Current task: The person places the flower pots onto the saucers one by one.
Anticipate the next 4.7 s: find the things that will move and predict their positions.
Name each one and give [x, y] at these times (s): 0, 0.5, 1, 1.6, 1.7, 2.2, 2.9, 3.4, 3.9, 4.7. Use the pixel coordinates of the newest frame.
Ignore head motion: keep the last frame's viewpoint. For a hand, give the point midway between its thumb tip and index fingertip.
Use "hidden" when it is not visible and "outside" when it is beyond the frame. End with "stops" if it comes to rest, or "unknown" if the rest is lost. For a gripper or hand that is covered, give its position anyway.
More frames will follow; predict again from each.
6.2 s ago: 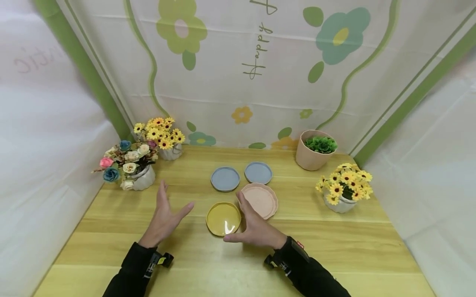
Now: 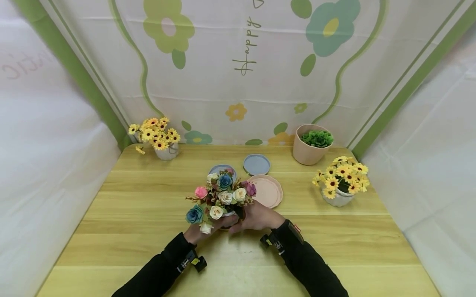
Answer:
white pot of multicolored roses: [224, 203] [222, 205] [205, 208] [184, 199] [181, 196] [178, 181] [187, 161] [201, 153] [211, 146] [214, 144]
left hand: [235, 203] [233, 214] [217, 219] [196, 208] [194, 206] [188, 192] [193, 171] [205, 162] [214, 155] [215, 150]
right hand: [225, 212] [220, 219] [210, 225] [194, 216] [193, 216] [195, 203] [197, 178] [210, 172] [220, 164] [220, 162]

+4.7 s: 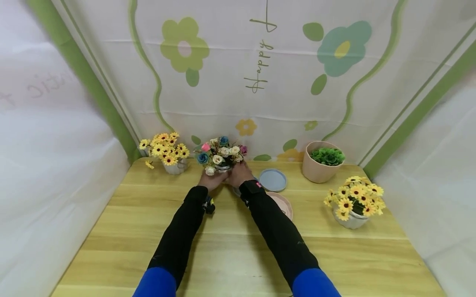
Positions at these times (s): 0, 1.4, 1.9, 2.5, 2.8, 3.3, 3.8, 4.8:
blue saucer: [238, 191] [240, 197] [234, 205] [231, 219] [232, 226] [235, 235] [237, 239] [237, 242]
white pot of yellow daisies: [168, 153] [167, 153] [167, 152] [167, 153] [167, 153] [166, 154] [165, 158] [163, 170]
left hand: [223, 164] [170, 157] [171, 154] [172, 154] [173, 154] [172, 155] [173, 159] [175, 173]
right hand: [228, 176] [235, 199] [230, 208] [226, 222] [227, 228] [231, 238] [233, 242] [234, 243]

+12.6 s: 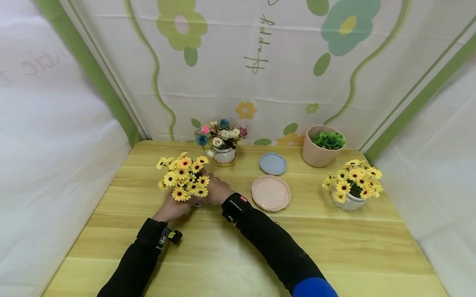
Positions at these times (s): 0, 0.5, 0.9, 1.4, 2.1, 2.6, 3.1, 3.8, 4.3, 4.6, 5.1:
blue saucer: [198, 202] [192, 192] [191, 183] [190, 175] [190, 173] stops
white pot of yellow daisies: [186, 179] [180, 169] [179, 161] [179, 153] stops
left hand: [197, 189] [190, 180] [189, 172] [189, 166] [189, 162] [190, 178] [231, 195] [265, 193] [266, 195] [266, 195] [258, 198]
right hand: [195, 186] [189, 176] [189, 175] [188, 165] [189, 159] [203, 178] [251, 175] [308, 142] stops

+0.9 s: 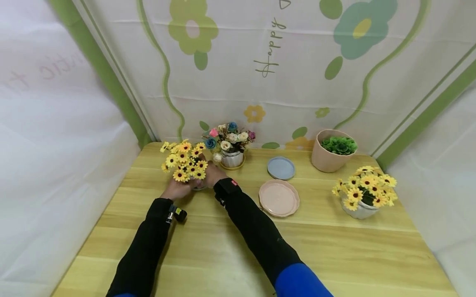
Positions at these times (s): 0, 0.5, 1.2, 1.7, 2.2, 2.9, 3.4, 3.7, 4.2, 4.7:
blue saucer: [199, 186] [197, 178] [198, 176] stops
pink saucer: [279, 198] [279, 198] [279, 198] [279, 198] [279, 198] [280, 199] [280, 198] [279, 200] [271, 201] [251, 205]
left hand: [197, 174] [197, 168] [196, 164] [197, 181] [239, 199] [273, 198] [274, 200] [274, 200] [265, 203] [245, 208]
right hand: [196, 177] [196, 167] [197, 161] [210, 181] [259, 179] [318, 147] stops

